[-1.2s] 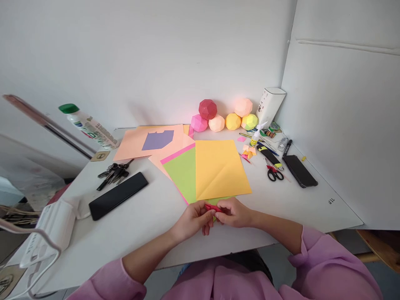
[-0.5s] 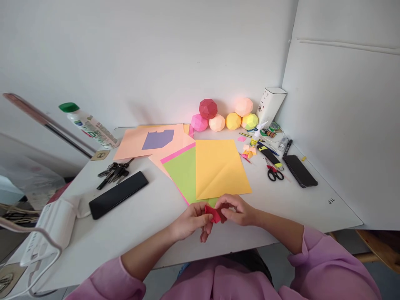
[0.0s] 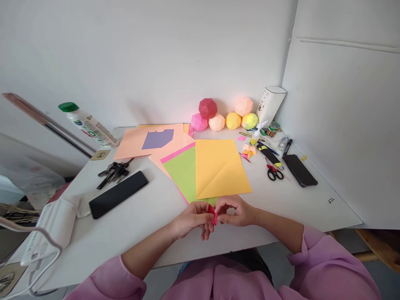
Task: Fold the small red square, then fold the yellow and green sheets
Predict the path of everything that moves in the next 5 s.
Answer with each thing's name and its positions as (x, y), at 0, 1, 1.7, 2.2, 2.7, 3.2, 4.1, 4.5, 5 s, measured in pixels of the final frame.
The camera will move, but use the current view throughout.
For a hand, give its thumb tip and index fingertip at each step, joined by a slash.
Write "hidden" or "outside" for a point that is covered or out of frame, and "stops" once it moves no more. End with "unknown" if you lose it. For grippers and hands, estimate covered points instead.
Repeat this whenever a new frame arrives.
small red paper square: (213, 214) (212, 210) (214, 205) (213, 208) (215, 211) hidden hidden (216, 211) (214, 203)
left hand: (218, 216)/(213, 220) (215, 205)/(212, 215) (216, 205)/(214, 213) (218, 215)/(218, 217) (214, 215)/(207, 225) (215, 221)/(203, 228) (217, 219)/(208, 225) (218, 213)/(208, 224) (216, 207)/(214, 218)
right hand: (218, 220)/(217, 216) (216, 214)/(217, 214) (218, 212)/(213, 213) (215, 210)/(218, 211) (215, 212)/(219, 214) (217, 217)/(220, 221) (218, 217)/(221, 218) (217, 213)/(217, 211) (219, 206)/(219, 204)

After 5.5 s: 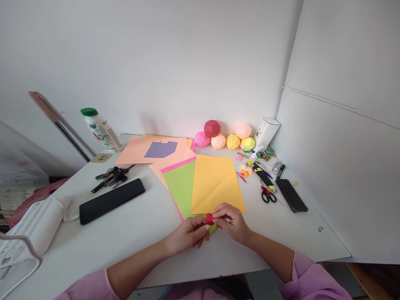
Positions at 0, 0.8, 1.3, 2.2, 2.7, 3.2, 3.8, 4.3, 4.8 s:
small red paper square: (209, 219) (254, 170) (252, 174) (248, 179) (250, 186) (208, 222) (204, 226) (207, 230) (247, 179)
pink pencil: (242, 178) (242, 178) (243, 178) (271, 188) (269, 188) stops
left hand: (212, 224)/(210, 235) (210, 221)/(208, 234) (211, 223)/(205, 238) (214, 228)/(204, 243) (210, 221)/(210, 228) (209, 219)/(205, 228) (211, 235)/(207, 238) (213, 237)/(208, 247) (207, 216)/(199, 233)
right hand: (214, 220)/(214, 220) (251, 173)/(252, 175) (246, 178)/(248, 179) (273, 190)/(274, 191) (248, 186)/(247, 186) (209, 216)/(208, 220) (205, 226)/(205, 224) (206, 231)/(207, 230) (248, 181)/(243, 181)

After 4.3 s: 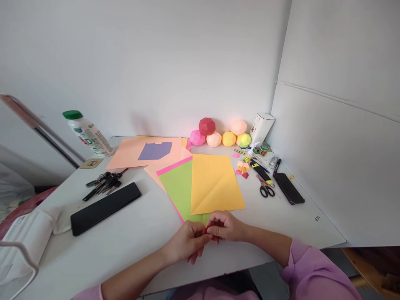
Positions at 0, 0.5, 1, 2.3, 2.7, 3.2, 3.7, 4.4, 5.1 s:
small red paper square: (209, 230) (245, 175) stops
black and yellow utility knife: (261, 172) (261, 172) (259, 169) (210, 204) (211, 209) (216, 215) (218, 217) (240, 201) (270, 213)
left hand: (215, 236)/(210, 246) (208, 215)/(200, 233) (209, 218)/(201, 235) (213, 225)/(212, 232) (219, 235)/(218, 249) (225, 247)/(220, 264) (227, 250)/(217, 268) (217, 235)/(212, 247) (162, 184)/(162, 184)
right hand: (207, 230)/(209, 229) (246, 177)/(241, 178) (260, 174)/(260, 170) (216, 221)/(216, 207) (211, 227)/(208, 220) (212, 217)/(213, 222) (216, 215)/(215, 216) (234, 192)/(235, 197) (232, 207)/(233, 193)

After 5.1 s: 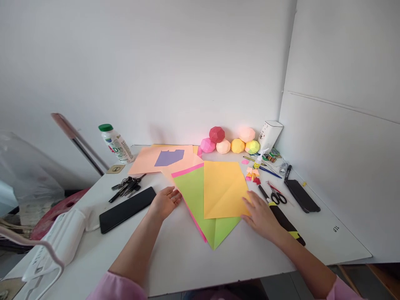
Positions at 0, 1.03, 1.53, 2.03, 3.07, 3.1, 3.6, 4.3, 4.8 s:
yellow paper sheet: (226, 189) (226, 193) (226, 197) (225, 196) (226, 208) (226, 209) (230, 223) (273, 217) (208, 229)
stack of green, pink and peach sheets: (193, 193) (175, 165) (174, 165) (174, 165) (174, 165) (174, 165) (174, 165) (172, 164) (170, 160)
left hand: (177, 189)/(177, 189) (165, 167)/(164, 167) unknown
right hand: (243, 213)/(244, 199) (232, 232)/(231, 218) (234, 230)/(232, 209) (240, 226)/(234, 220) (252, 275)/(244, 241) (249, 278)/(242, 242) (276, 286)/(269, 295) (297, 251)/(293, 247) (221, 282)/(222, 283)

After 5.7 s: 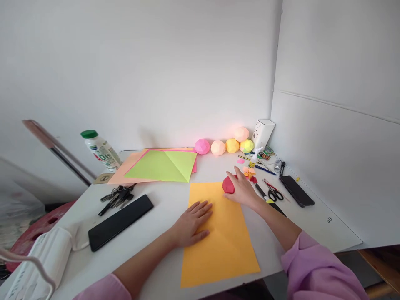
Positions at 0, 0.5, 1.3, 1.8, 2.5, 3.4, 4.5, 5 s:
yellow paper sheet: (219, 227) (219, 227) (219, 227) (219, 227) (221, 222) (217, 216) stops
red paper ball: (229, 185) (212, 132) (209, 135) stops
small glue bottle with white tip: (254, 159) (254, 159) (254, 159) (254, 159) (254, 159) (253, 158) hidden (270, 154)
left hand: (208, 232)/(215, 212) (208, 232)/(216, 212) (208, 230)/(216, 211) (211, 228)/(216, 210) (208, 222)/(211, 208) (205, 216)/(208, 205) stops
right hand: (227, 194)/(227, 172) (210, 142)/(214, 125) (211, 154)/(213, 151) (206, 149)/(212, 147) (217, 195)/(217, 186) (249, 157)/(251, 156) unknown

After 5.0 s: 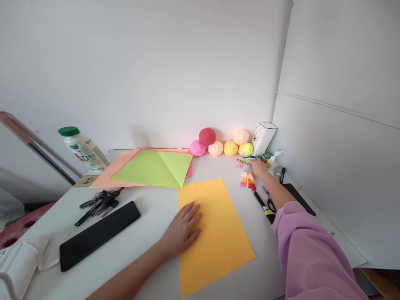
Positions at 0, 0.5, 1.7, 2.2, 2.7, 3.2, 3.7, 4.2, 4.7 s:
yellow paper sheet: (211, 228) (211, 228) (211, 228) (211, 228) (215, 226) (219, 217) (219, 214) (221, 215) (218, 210)
yellow and black pencil: (247, 163) (260, 171) (265, 174) stops
small pink paper piece: (239, 166) (239, 166) (240, 170) (251, 176) stops
left hand: (198, 229)/(203, 215) (197, 229)/(203, 216) (198, 229)/(202, 216) (197, 227)/(200, 216) (200, 223)/(204, 213) (192, 233)/(201, 224) (197, 269)/(212, 244) (201, 250)/(208, 243) (196, 238)/(199, 237)
right hand: (249, 166)/(250, 163) (261, 167)/(263, 165) (235, 174)/(236, 168) (251, 197)/(250, 185) (258, 202)/(259, 192) (219, 230)/(212, 222) (219, 229)/(214, 222) (220, 264)/(212, 231) (233, 237)/(235, 240)

